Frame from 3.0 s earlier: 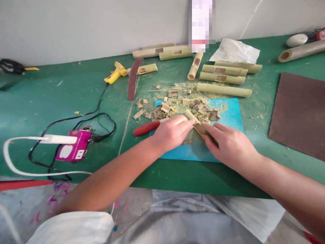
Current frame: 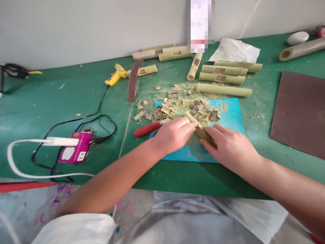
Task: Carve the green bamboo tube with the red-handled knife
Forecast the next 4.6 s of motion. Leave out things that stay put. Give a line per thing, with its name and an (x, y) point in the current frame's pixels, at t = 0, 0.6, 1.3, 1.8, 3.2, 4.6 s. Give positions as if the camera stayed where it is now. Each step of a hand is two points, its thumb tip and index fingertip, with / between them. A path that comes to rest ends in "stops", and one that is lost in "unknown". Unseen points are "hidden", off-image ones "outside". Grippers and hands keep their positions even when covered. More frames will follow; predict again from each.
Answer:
left hand: (191, 124)/(193, 121) (193, 125)/(195, 121) (194, 128)/(196, 124) (194, 128)/(196, 124) (188, 120)/(190, 118) (185, 120)/(189, 116)

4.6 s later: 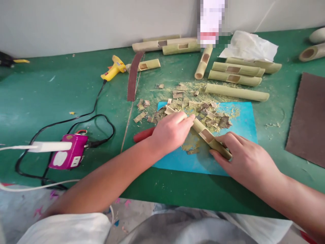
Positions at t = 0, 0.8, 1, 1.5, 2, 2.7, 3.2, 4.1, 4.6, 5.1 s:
green bamboo tube with cut slots: (210, 138) (210, 138) (210, 138) (210, 139) (210, 139) (210, 139) (211, 139) (207, 132) (198, 126) (196, 129)
left hand: (194, 127)/(197, 122) (193, 127)/(198, 123) (190, 122)/(191, 118) (192, 127)/(195, 122) (196, 131)/(200, 127) (196, 131)/(200, 126) (200, 132)/(203, 126) (196, 125)/(198, 120) (196, 128)/(199, 125) (188, 118)/(192, 113)
right hand: (218, 147)/(222, 150) (216, 148)/(221, 149) (217, 149)/(220, 149) (217, 149)/(217, 144) (216, 149)/(217, 145) (218, 149)/(218, 145) (217, 147)/(220, 144) (217, 147)/(219, 144) (219, 147)/(216, 146) (206, 148)/(200, 133)

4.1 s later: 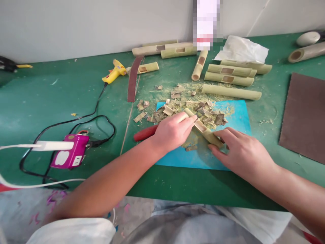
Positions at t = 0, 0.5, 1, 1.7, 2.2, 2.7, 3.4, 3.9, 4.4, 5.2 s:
green bamboo tube with cut slots: (204, 129) (195, 124) (194, 126) (201, 130) (201, 131) (202, 132) (204, 133) stops
left hand: (193, 122)/(196, 117) (193, 125)/(196, 122) (185, 115)/(189, 111) (192, 125)/(194, 120) (190, 122)/(192, 119) (191, 124)/(193, 120) stops
right hand: (214, 142)/(216, 140) (215, 143)/(213, 143) (203, 144)/(197, 129) (210, 144)/(206, 132) (211, 145)/(207, 134) (212, 145)/(207, 134) (211, 144)/(210, 136) (210, 144)/(209, 136) (210, 144)/(210, 137) (211, 144)/(211, 139)

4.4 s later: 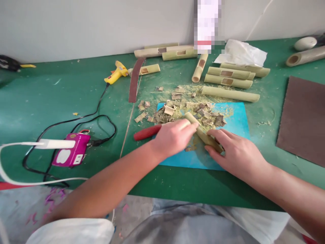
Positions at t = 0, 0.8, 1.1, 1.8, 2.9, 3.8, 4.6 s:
left hand: (193, 126)/(195, 122) (191, 126)/(193, 122) (193, 128)/(195, 124) (194, 131)/(197, 126) (193, 130)/(195, 125) (199, 138)/(204, 131) (201, 139)/(205, 132)
right hand: (210, 145)/(209, 137) (211, 145)/(211, 140) (211, 145)/(211, 139) (210, 146)/(210, 141) (210, 146)/(211, 142) (210, 148)/(213, 144) (209, 148)/(215, 146)

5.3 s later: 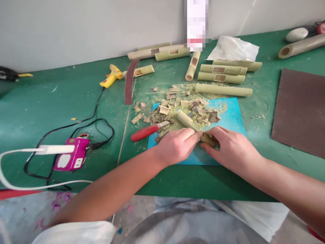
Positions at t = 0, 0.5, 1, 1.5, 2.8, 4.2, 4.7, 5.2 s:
small folded sandpaper piece: (201, 133) (202, 134) (204, 135) hidden hidden (199, 130) (197, 128) (194, 125)
left hand: (193, 135)/(198, 128) (194, 136)/(197, 129) (193, 137)/(199, 130) (189, 130)/(192, 124) (186, 126)/(188, 119) (189, 130)/(193, 124) (189, 130)/(194, 124) (191, 130)/(195, 126)

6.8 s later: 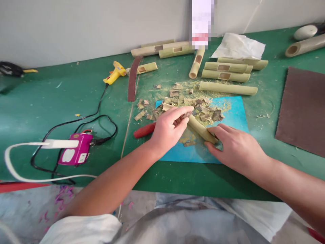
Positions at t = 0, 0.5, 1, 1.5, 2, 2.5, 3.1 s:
small folded sandpaper piece: (189, 113) (185, 114) (189, 116) (190, 116) (200, 125) (202, 128) (204, 129)
left hand: (186, 118)/(192, 109) (182, 113)/(186, 114) (187, 119)/(189, 117) (188, 120)/(192, 117) (191, 126)/(196, 122) (193, 129)/(198, 124) (194, 128)/(198, 123)

